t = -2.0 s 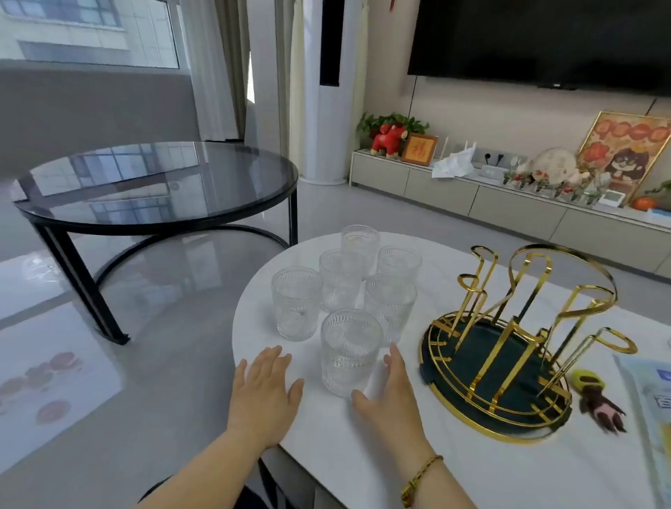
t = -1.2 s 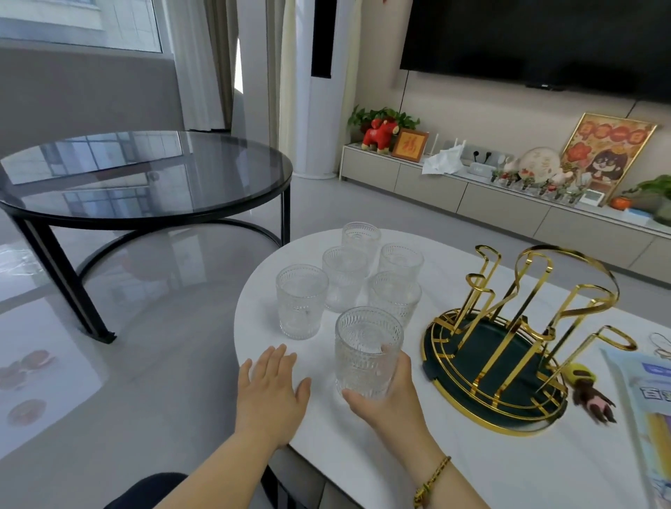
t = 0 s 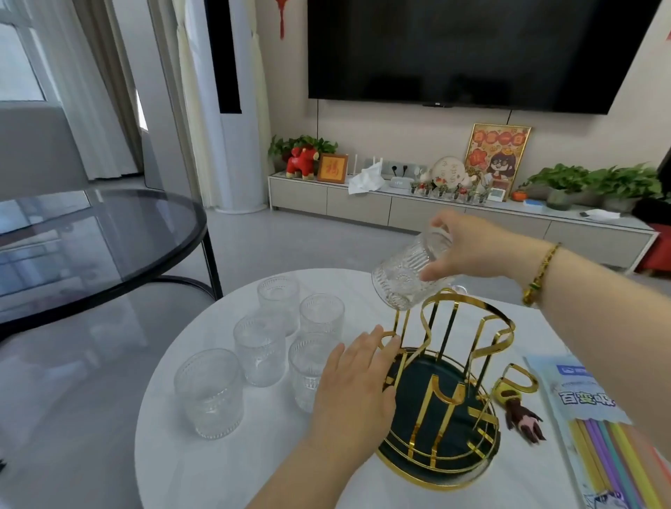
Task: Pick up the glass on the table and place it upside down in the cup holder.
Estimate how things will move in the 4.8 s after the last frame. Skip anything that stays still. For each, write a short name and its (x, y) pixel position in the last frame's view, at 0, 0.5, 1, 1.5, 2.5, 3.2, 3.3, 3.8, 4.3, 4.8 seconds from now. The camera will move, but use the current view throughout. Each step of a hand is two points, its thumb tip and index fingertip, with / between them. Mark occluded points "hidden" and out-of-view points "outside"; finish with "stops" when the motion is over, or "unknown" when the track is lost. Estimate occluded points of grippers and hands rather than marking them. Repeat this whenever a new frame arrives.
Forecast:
clear ribbed glass: (413, 270) (388, 307) (391, 312) stops
clear ribbed glass: (312, 369) (312, 369) (312, 369) (312, 369) (316, 367) (435, 287) (485, 256) (489, 248) (456, 303) (446, 322)
left hand: (392, 372)/(397, 323) (388, 376)/(395, 322) (391, 378)/(395, 322) (293, 453)/(294, 408) (277, 495)/(274, 492) (347, 404)/(346, 355) (384, 384)/(376, 328) (408, 379)/(403, 325) (407, 382)/(404, 327) (400, 380)/(402, 326)
right hand: (412, 277)/(424, 223) (380, 316)/(380, 271) (381, 317)/(379, 271) (362, 317)/(353, 309) (289, 397)/(327, 360) (410, 346)/(447, 261) (463, 302)/(506, 229) (480, 249)/(521, 207) (440, 302)/(449, 256) (430, 323)/(422, 279)

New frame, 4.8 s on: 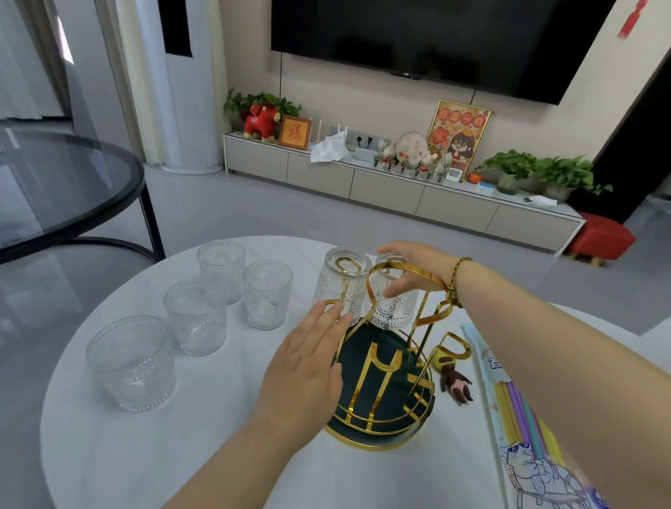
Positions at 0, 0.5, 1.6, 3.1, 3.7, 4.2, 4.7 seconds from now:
clear ribbed glass: (132, 363) (132, 363) (132, 363) (361, 351) (544, 288) (490, 297) (441, 297)
left hand: (341, 349)/(347, 295) (344, 353)/(352, 297) (132, 477)/(77, 430) (221, 415)/(208, 358) (403, 303)/(408, 241) (415, 316)/(414, 253) (399, 313)/(413, 252)
right hand: (378, 292)/(373, 249) (378, 288)/(379, 242) (158, 415)/(187, 367) (325, 418)/(378, 333) (560, 296)/(604, 255) (487, 292)/(525, 252) (435, 301)/(451, 251)

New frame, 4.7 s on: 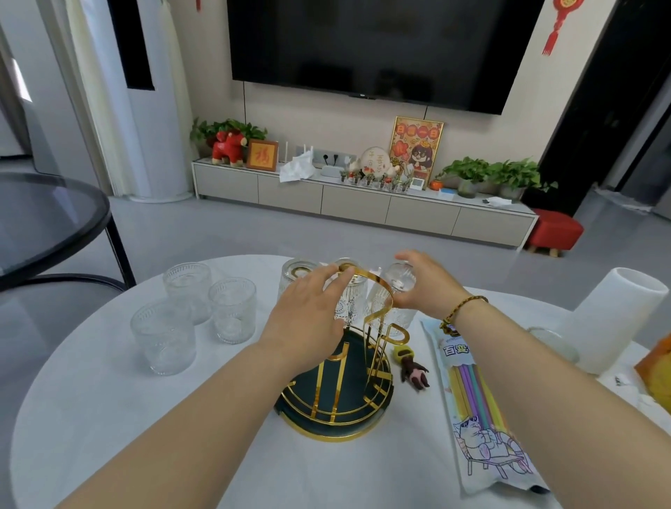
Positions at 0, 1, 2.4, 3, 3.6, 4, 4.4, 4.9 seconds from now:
clear ribbed glass: (165, 337) (165, 337) (170, 330) (187, 331) (356, 328) (450, 318) (408, 330) (390, 358)
left hand: (344, 310)/(351, 256) (323, 322)/(331, 271) (146, 444)/(122, 412) (147, 444)/(123, 414) (253, 397)/(259, 353) (316, 315)/(326, 261) (300, 333)/(302, 284) (297, 337)/(304, 286)
right hand: (378, 297)/(391, 252) (403, 305)/(394, 276) (142, 364)/(187, 321) (165, 372)/(205, 324) (359, 330)/(399, 271) (438, 314)/(465, 253) (397, 326)/(414, 272) (372, 357)/(387, 297)

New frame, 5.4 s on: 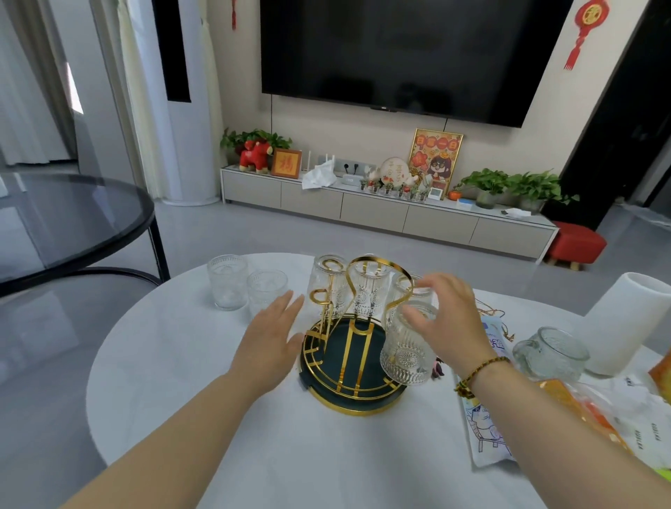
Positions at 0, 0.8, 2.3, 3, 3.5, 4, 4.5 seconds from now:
clear ribbed glass: (267, 292) (267, 292) (407, 319) (359, 336) (355, 350) (360, 352) (360, 352)
left hand: (301, 325)/(302, 288) (206, 382)/(197, 354) (306, 314)/(319, 275) (285, 323)/(323, 285) (291, 324)/(321, 285) (258, 339)/(265, 303) (201, 389)/(181, 357)
right hand: (400, 303)/(411, 279) (243, 330)/(282, 305) (394, 351)/(432, 295) (341, 335)/(353, 282) (337, 349)/(348, 295) (335, 308)/(342, 279) (234, 341)/(254, 316)

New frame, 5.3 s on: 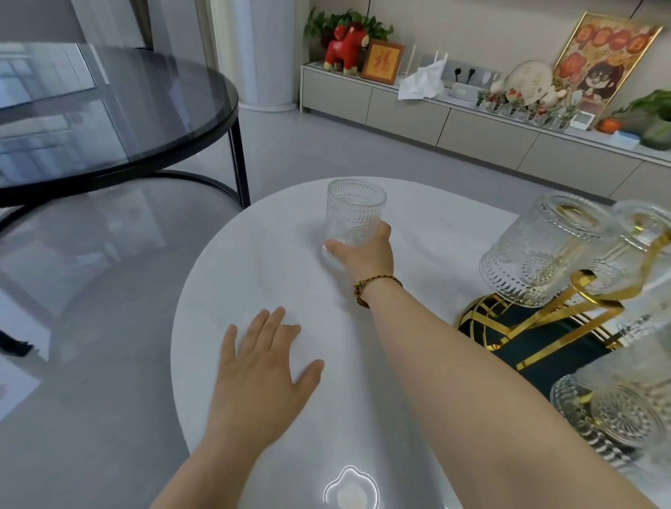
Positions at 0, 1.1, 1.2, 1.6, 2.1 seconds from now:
clear ribbed glass: (352, 218) outside outside outside (584, 327)
left hand: (316, 349)/(296, 311) (473, 435)/(486, 378) (478, 434)/(490, 377) stops
right hand: (326, 241)/(363, 225) outside outside outside (562, 338)/(547, 237)

